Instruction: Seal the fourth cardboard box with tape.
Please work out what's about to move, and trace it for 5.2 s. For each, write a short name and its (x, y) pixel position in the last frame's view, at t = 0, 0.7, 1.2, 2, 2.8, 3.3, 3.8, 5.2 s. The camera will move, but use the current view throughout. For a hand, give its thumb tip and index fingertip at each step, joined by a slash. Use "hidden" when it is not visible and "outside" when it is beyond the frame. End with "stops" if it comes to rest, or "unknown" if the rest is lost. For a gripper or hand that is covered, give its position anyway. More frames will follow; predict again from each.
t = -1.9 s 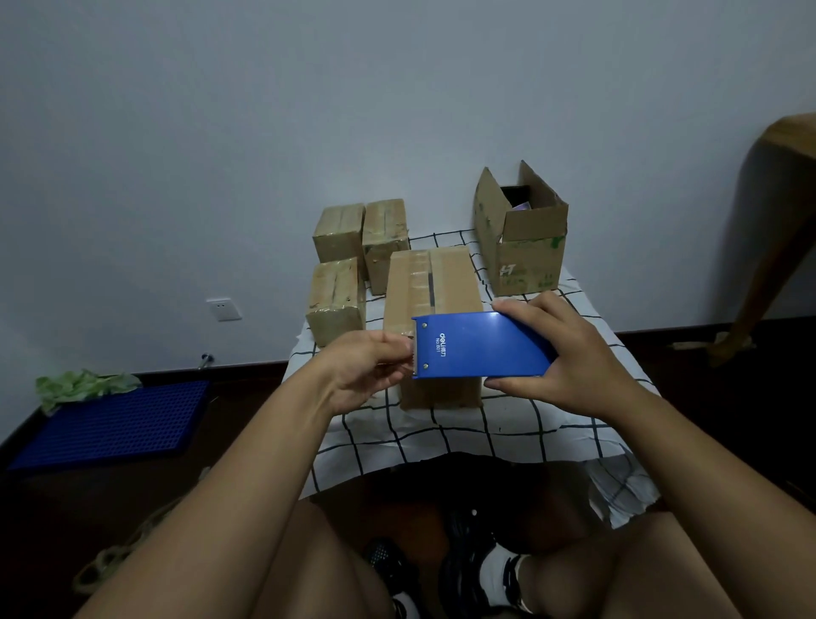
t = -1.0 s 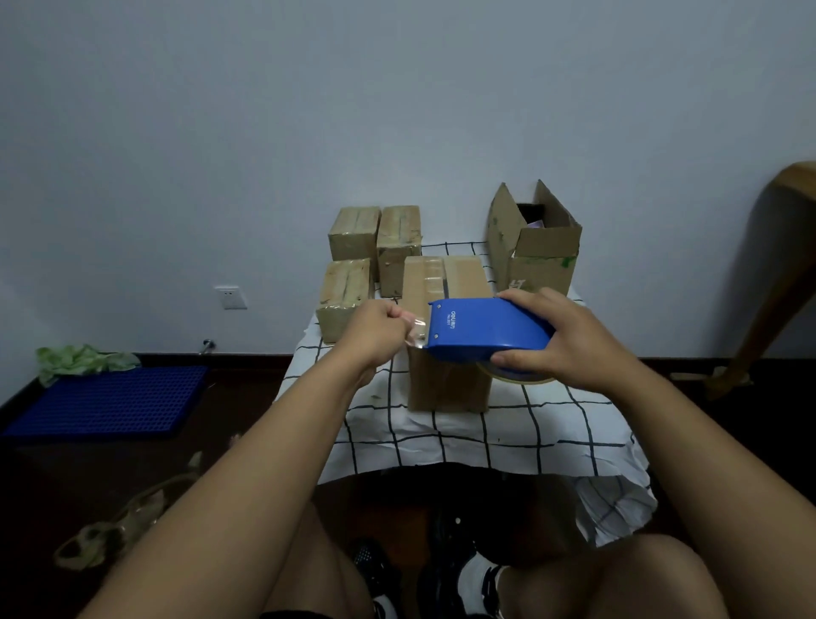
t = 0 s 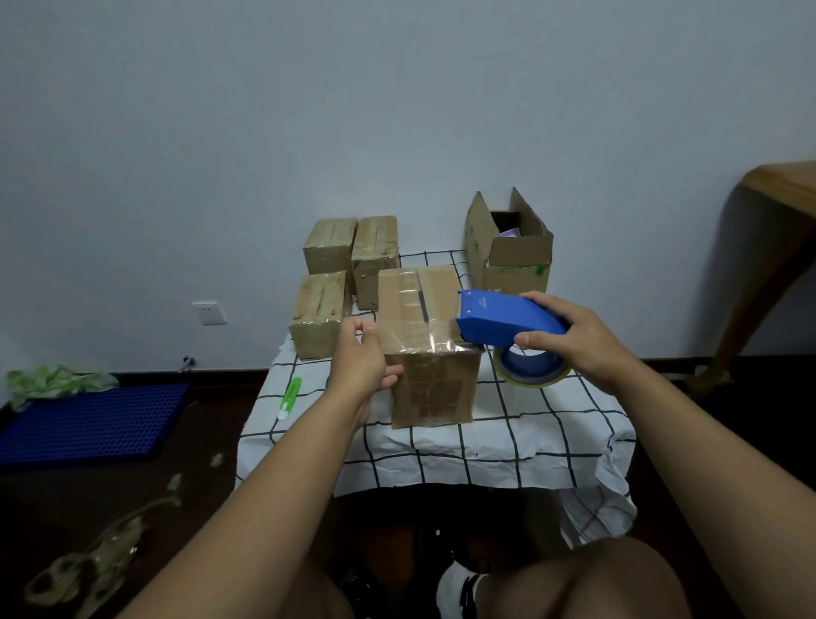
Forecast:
blue tape dispenser with clear tape: (514, 327) (510, 327) (492, 320) (485, 327) (488, 335) (511, 329) (528, 346) (504, 317)
left hand: (365, 318)/(377, 325) (364, 325)/(372, 339) (361, 334)/(363, 346) (359, 343)/(355, 346) (409, 365)/(412, 347) (411, 379)/(407, 354) (447, 381)/(443, 354) (442, 398)/(447, 365)
right hand: (512, 338)/(516, 299) (511, 341)/(509, 294) (489, 334)/(483, 288) (482, 341)/(478, 294) (483, 347)/(481, 304) (511, 341)/(504, 299) (525, 359)/(519, 313) (500, 331)/(528, 287)

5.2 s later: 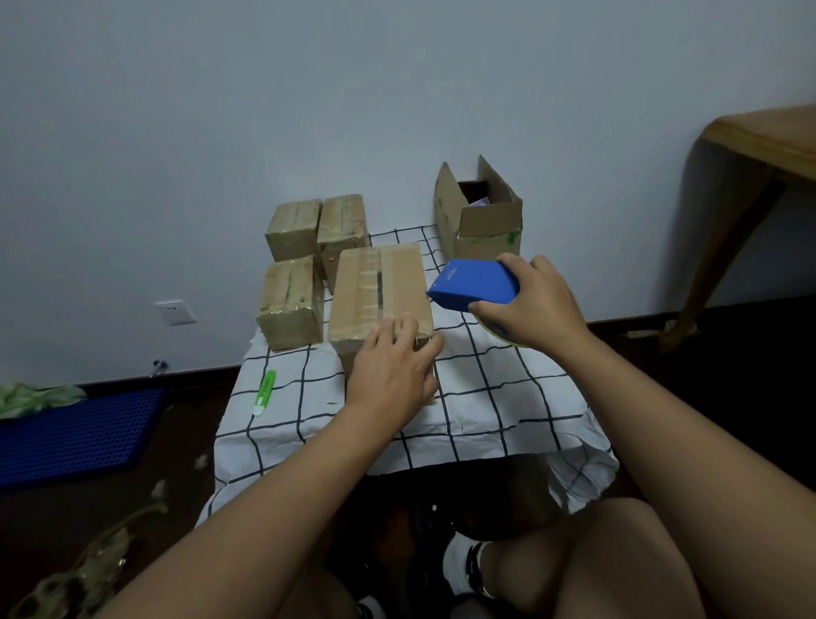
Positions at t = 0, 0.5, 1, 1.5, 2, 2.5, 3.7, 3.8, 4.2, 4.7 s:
blue tape dispenser with clear tape: (477, 287) (468, 254) (450, 247) (463, 251) (459, 252) (441, 239) (405, 254) stops
left hand: (421, 375)/(423, 342) (428, 368)/(417, 326) (420, 326)/(415, 328) (433, 332)/(411, 337) (428, 329)/(412, 338) (413, 329)/(405, 312) (392, 337)/(385, 326) (388, 338)/(384, 328) (378, 333)/(377, 332) (376, 345)/(376, 328)
right hand: (474, 302)/(498, 255) (457, 263)/(485, 229) (439, 251)/(464, 231) (460, 254)/(483, 235) (454, 257)/(475, 238) (433, 240)/(454, 224) (398, 267)/(429, 229) stops

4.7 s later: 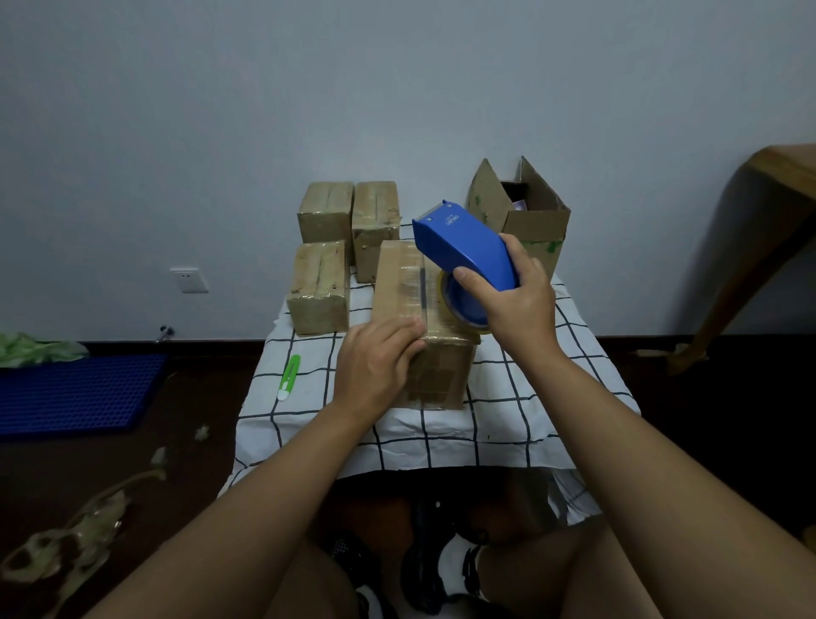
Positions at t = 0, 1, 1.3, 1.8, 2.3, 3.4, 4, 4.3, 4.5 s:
blue tape dispenser with clear tape: (467, 255) (465, 255) (466, 255) (409, 254) stops
left hand: (421, 343)/(421, 325) (397, 335)/(393, 333) (392, 337)/(389, 335) (379, 337)/(381, 326) (376, 337)/(382, 331) (373, 366)/(367, 346) (394, 362)/(370, 335) (384, 357)/(371, 335) (383, 347)/(376, 342)
right hand: (462, 267)/(494, 234) (459, 266)/(490, 234) (458, 266)/(486, 235) (403, 262)/(430, 236) (407, 262)/(425, 241) stops

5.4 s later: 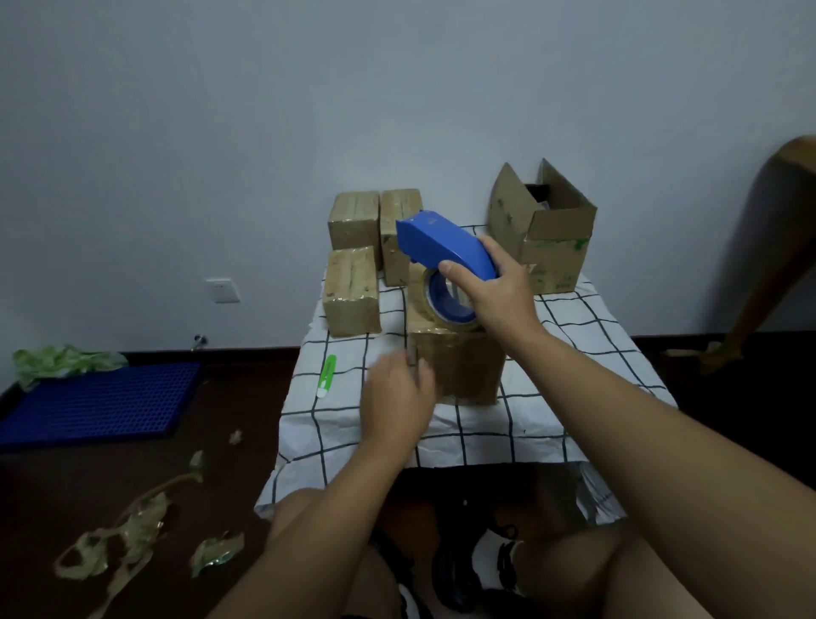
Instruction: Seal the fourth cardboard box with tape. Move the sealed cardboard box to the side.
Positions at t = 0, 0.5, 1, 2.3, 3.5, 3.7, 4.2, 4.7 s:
blue tape dispenser with clear tape: (449, 257) (540, 251) (566, 268) (595, 239) (546, 220) (563, 215) (637, 216) (664, 217)
plain brown cardboard box: (454, 336) (454, 336) (470, 305) (484, 261) (458, 220) stops
long cardboard box with green print: (542, 230) (542, 230) (542, 230) (542, 230) (542, 230) (542, 230) (544, 230) (539, 252)
left hand: (423, 358)/(414, 357) (515, 327)/(483, 331) (515, 326)/(496, 325) (498, 288)/(498, 237) (469, 237)/(470, 202) (499, 230)/(495, 192) (557, 231)/(560, 208) (527, 229)/(541, 221)
right hand: (443, 261)/(466, 244) (535, 254)/(551, 245) (563, 279)/(597, 243) (593, 243)/(626, 217) (543, 228)/(570, 201) (560, 222)/(589, 196) (635, 219)/(669, 201) (663, 217)/(700, 201)

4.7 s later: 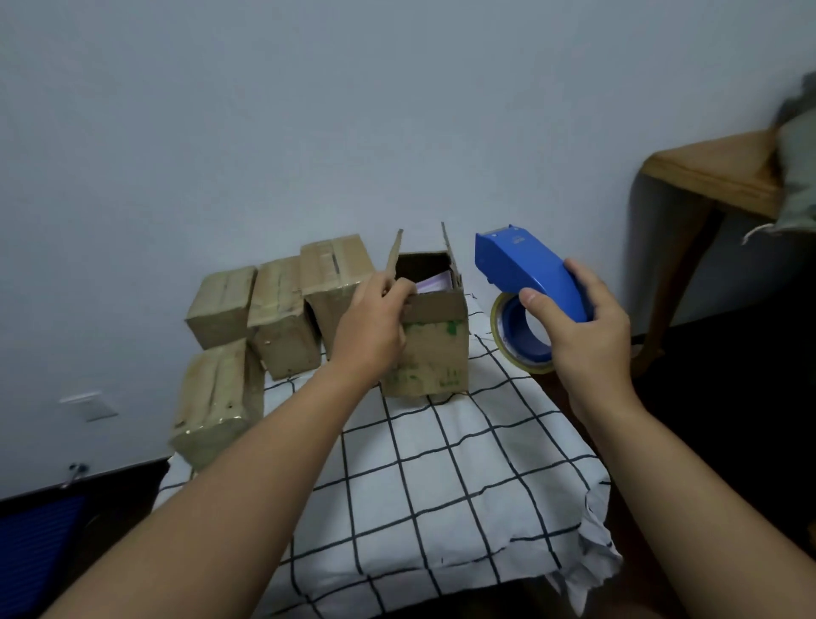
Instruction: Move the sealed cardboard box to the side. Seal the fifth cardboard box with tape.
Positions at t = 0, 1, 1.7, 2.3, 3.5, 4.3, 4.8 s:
blue tape dispenser with clear tape: (532, 285) (340, 310) (328, 345) (363, 333) (398, 341) (405, 318) (360, 371)
long cardboard box with green print: (427, 319) (357, 456) (349, 473) (346, 469) (349, 454) (365, 457) (399, 468)
left hand: (395, 310)/(409, 297) (249, 515)/(256, 469) (270, 490)/(276, 459) (299, 482)/(314, 485) (357, 495)/(324, 464) (325, 516)/(312, 401) (303, 499)/(323, 417)
right hand: (528, 289)/(565, 259) (328, 338)/(379, 269) (321, 354)/(354, 295) (357, 343)/(394, 295) (396, 354)/(434, 311) (403, 338)/(441, 283) (359, 389)/(381, 318)

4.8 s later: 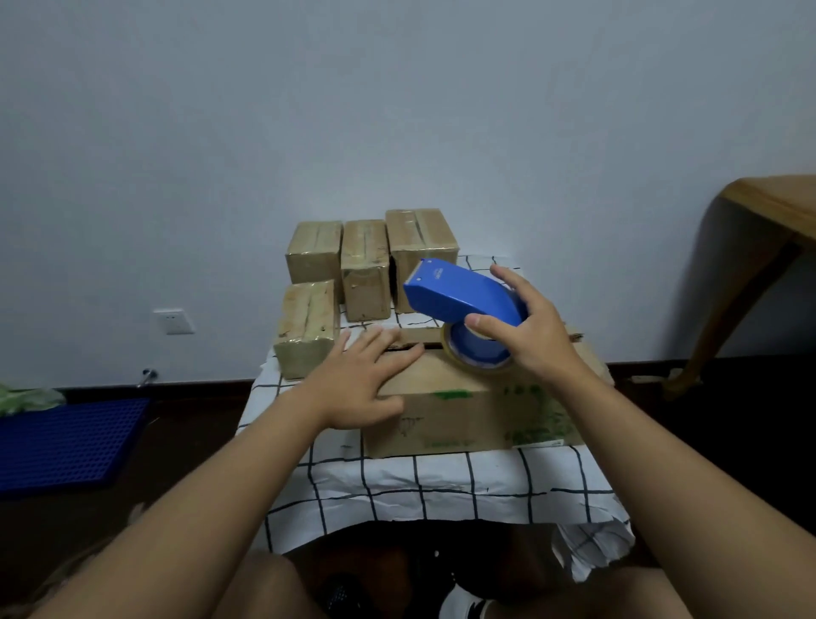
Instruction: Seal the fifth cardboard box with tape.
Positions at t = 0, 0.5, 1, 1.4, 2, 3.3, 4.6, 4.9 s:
blue tape dispenser with clear tape: (468, 305) (446, 304) (459, 300) (456, 303) (453, 299) (483, 309) (467, 299) (462, 322)
left hand: (402, 398)/(419, 343) (405, 388)/(413, 350) (394, 266)/(412, 304) (401, 292)/(409, 297) (387, 314)/(398, 307) (350, 280)/(356, 280) (363, 311)/(371, 318) (362, 316)/(370, 319)
right hand: (469, 317)/(490, 267) (455, 314)/(458, 279) (468, 316)/(471, 283) (466, 320)/(465, 284) (455, 312)/(462, 268) (489, 330)/(493, 281) (468, 304)/(477, 270) (466, 323)/(472, 290)

